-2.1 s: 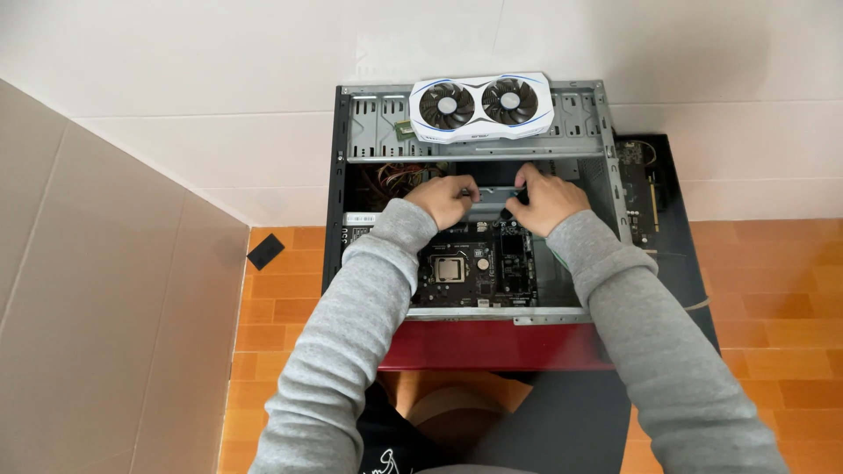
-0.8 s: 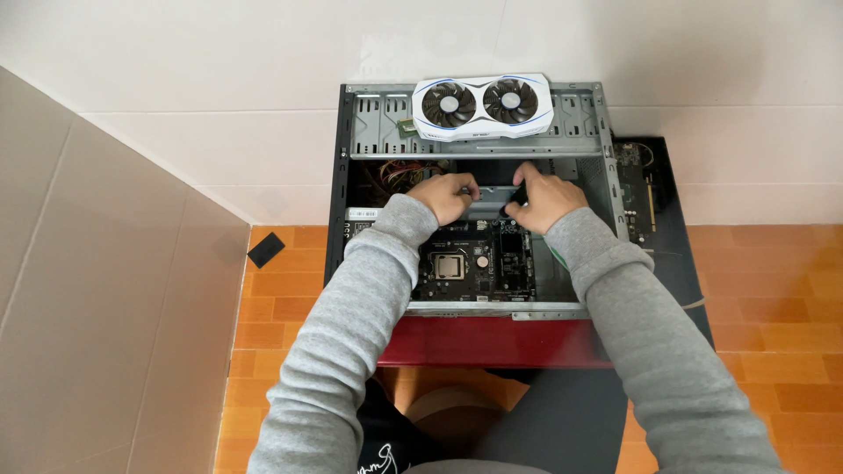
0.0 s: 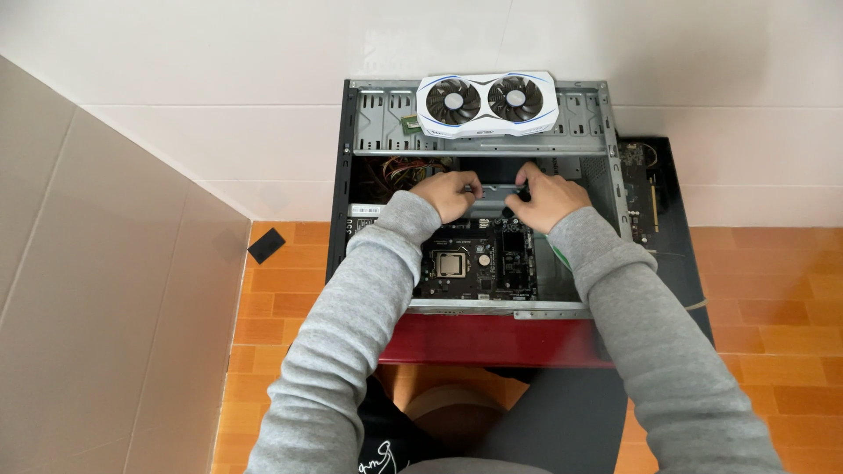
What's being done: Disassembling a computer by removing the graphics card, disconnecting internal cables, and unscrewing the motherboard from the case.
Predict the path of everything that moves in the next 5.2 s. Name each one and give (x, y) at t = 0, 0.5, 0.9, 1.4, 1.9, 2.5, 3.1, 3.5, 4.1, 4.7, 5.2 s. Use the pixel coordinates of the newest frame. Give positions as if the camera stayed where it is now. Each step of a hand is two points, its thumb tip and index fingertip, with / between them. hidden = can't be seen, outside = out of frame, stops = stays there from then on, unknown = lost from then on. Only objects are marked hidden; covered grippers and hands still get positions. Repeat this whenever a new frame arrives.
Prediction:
black-handled screwdriver: (519, 199) (518, 199) (519, 196) (519, 199) (520, 199) (517, 204) (518, 203) (516, 202) (517, 204) (520, 204) (516, 223)
left hand: (470, 196)/(478, 201) (470, 198)/(478, 204) (465, 198)/(478, 205) (461, 201)/(478, 204) (474, 206)/(479, 210) (492, 224)/(487, 222) (489, 221)/(484, 219) (491, 218)/(489, 218) (495, 222)/(490, 218) (487, 214)/(470, 205) (477, 229)/(474, 225)
right hand: (512, 201)/(520, 188) (516, 197)/(524, 189) (514, 191)/(522, 183) (514, 201)/(522, 183) (515, 196)/(524, 185) (513, 204)/(521, 184) (514, 193)/(523, 188) (517, 188)/(524, 185) (521, 189)/(523, 187) (526, 181)/(530, 182) (519, 188)/(528, 207)

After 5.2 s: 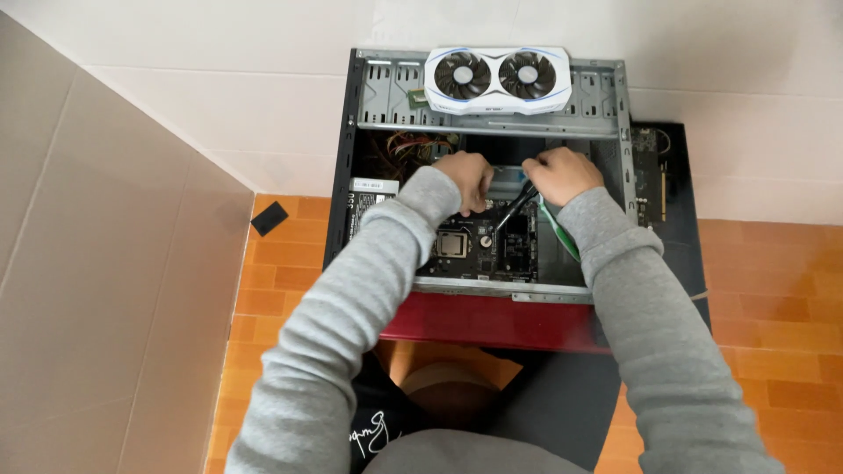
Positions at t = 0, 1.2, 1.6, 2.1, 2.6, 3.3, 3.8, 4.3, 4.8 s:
black-handled screwdriver: (519, 201) (518, 204) (519, 205) (519, 205) (519, 204) (488, 183) (464, 172) stops
left hand: (479, 207)/(476, 202) (379, 94)/(379, 93) (381, 99)/(379, 94) (381, 96)/(377, 89) (371, 80)/(374, 66) (384, 105)/(399, 76) (376, 95)/(402, 60) (371, 90)/(394, 52) (362, 90)/(377, 43)
right hand: (524, 166)/(532, 186) (523, 173)/(533, 196) (523, 173)/(532, 192) (521, 174)/(530, 191) (519, 174)/(528, 189) (481, 183)/(482, 184) (452, 185)/(461, 179) stops

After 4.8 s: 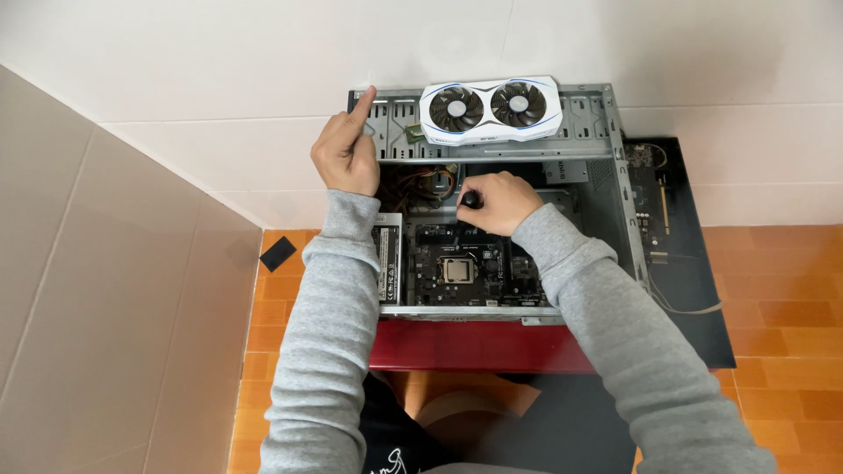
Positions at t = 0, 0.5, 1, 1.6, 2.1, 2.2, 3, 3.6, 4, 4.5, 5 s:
black-handled screwdriver: (468, 203) (464, 203) (462, 204) (456, 202) (443, 203) (441, 205) (428, 205) (428, 203) (426, 201) stops
left hand: (360, 134)/(371, 92) (358, 136)/(385, 105) (364, 143)/(379, 93) (365, 145)/(377, 99) (372, 141)/(362, 163) (373, 144)/(363, 166) (356, 212)/(349, 226) (350, 222)/(344, 233) (375, 165)/(368, 172) (378, 140)/(380, 127) (386, 143)/(406, 119)
right hand: (454, 213)/(462, 209) (451, 213)/(459, 210) (453, 213)/(453, 211) (448, 212)/(447, 205) (436, 211)/(436, 201) (435, 213)/(434, 201) (422, 212)/(424, 200) (420, 210)/(426, 197) (417, 210)/(428, 194) (420, 208)/(426, 199) (419, 201)/(425, 193)

